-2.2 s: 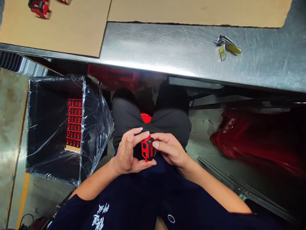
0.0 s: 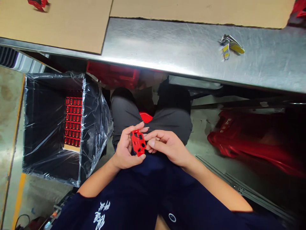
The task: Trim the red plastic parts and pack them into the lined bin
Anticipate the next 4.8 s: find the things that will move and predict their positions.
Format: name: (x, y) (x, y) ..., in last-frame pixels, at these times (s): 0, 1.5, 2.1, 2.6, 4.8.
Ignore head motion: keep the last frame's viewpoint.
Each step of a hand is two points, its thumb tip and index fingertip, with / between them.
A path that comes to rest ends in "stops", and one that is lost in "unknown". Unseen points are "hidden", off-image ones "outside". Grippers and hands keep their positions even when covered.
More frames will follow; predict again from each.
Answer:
red and black plastic part: (138, 142) (149, 149) (151, 153) (152, 153) (137, 150)
metal nail clipper with yellow lever: (230, 45) hidden (160, 160) (161, 159) (210, 47)
left hand: (146, 158)/(136, 128) (147, 158)/(148, 131) (149, 161)/(153, 135) (150, 160)/(154, 135) (147, 157)/(128, 145)

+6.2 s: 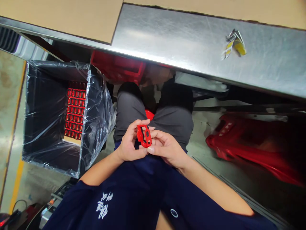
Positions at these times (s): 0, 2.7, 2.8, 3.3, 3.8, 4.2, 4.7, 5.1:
red and black plastic part: hidden outside outside outside (155, 124) (152, 137) (155, 136) (154, 136)
red and black plastic part: outside outside outside outside (146, 126) (141, 137) (138, 137) (137, 141)
left hand: (150, 154)/(140, 122) (80, 118)/(82, 118) (89, 121)/(88, 118) (154, 128)/(155, 119) (153, 118)/(148, 114) (149, 130)/(151, 123) (148, 126)/(145, 126) (150, 143)/(152, 131)

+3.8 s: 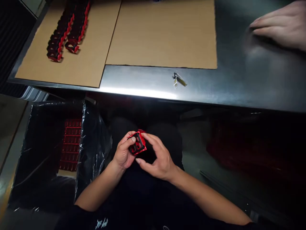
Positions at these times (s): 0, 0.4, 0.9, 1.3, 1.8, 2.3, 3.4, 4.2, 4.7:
red and black plastic part: (140, 142) (138, 155) (142, 153) (141, 154) (141, 153) (139, 154) (142, 153) (139, 153) (142, 156)
red and black plastic part: (134, 146) (131, 156) (130, 157) (129, 161) (129, 162) (128, 163) (127, 158) (129, 162) (133, 163)
left hand: (137, 138)/(135, 134) (135, 149)/(139, 142) (135, 145)/(135, 145) (138, 160)/(141, 149) (142, 164)/(140, 148) (139, 164)/(139, 150) (136, 158)/(136, 145) (144, 167)/(136, 141) (144, 167)/(139, 142)
right hand: (138, 157)/(143, 132) (136, 170)/(135, 139) (140, 164)/(137, 139) (140, 163)/(136, 140) (140, 163)/(137, 141) (144, 164)/(140, 141) (145, 161)/(144, 160) (142, 163)/(140, 163) (142, 163)/(141, 163)

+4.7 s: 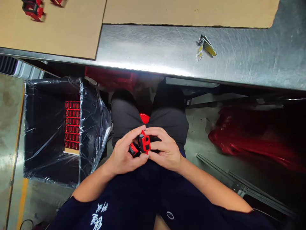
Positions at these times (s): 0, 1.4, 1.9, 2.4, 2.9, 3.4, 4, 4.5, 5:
metal nail clipper with yellow lever: (205, 46) (205, 46) (205, 46) (205, 46) (205, 46) (205, 46) (214, 45) (158, 148) (157, 154)
red and black plastic part: (145, 142) (143, 144) (146, 146) (149, 140) (144, 138) (134, 134) (140, 138) (144, 146) (146, 147)
red and black plastic part: (134, 149) (134, 148) (134, 153) (132, 148) (135, 145) (126, 138) (130, 142) (130, 150) (132, 151)
left hand: (146, 152)/(143, 127) (142, 146)/(135, 136) (143, 153)/(132, 141) (144, 152)/(141, 130) (148, 151)/(142, 125) (132, 148)/(135, 124) (138, 154)/(140, 126) (146, 161)/(142, 129) (146, 158)/(144, 131)
right hand: (144, 149)/(144, 149) (143, 149)/(141, 145) (152, 147)/(147, 144) (148, 141)/(149, 143) (143, 143)/(143, 144) (193, 75)/(202, 65) (208, 50)/(218, 43) (166, 154)/(159, 153) (156, 160)/(152, 160)

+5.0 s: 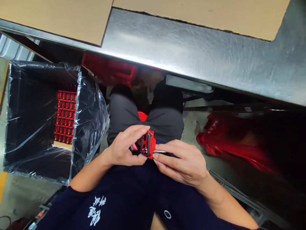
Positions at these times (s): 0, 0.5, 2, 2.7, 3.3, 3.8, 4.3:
metal nail clipper with yellow lever: (160, 151) (161, 150) (202, 81) (228, 45) stops
red and black plastic part: (148, 144) (149, 142) (134, 139) (136, 143) (141, 148) stops
red and black plastic part: (133, 148) (135, 146) (125, 142) (126, 146) (131, 149) stops
left hand: (146, 155)/(149, 128) (147, 154)/(150, 126) (138, 156)/(129, 125) (142, 153)/(130, 132) (146, 155)/(139, 138) (147, 159)/(139, 139) (147, 161)/(140, 141)
right hand: (157, 158)/(154, 157) (158, 157)/(154, 155) (204, 88)/(201, 87) (180, 106)/(175, 103) (145, 144)/(144, 151) (148, 147)/(142, 153) (144, 147)/(146, 155)

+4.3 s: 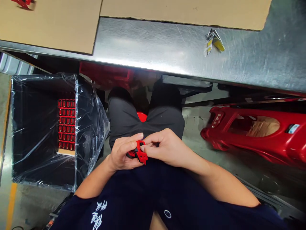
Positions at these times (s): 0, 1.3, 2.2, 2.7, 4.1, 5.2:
red and black plastic part: (142, 151) (142, 154) (143, 156) (144, 156) (147, 153) (148, 156)
red and black plastic part: (131, 154) (131, 155) (133, 156) (135, 154) (138, 156) (138, 158)
left hand: (148, 162)/(137, 144) (148, 165)/(138, 142) (149, 166)/(140, 143) (148, 159)/(146, 140) (143, 156)/(147, 136) (144, 159)/(150, 139)
right hand: (143, 149)/(146, 156) (148, 151)/(152, 160) (151, 154)/(151, 163) (147, 141)/(156, 154) (147, 144)/(151, 155) (152, 149)/(161, 158)

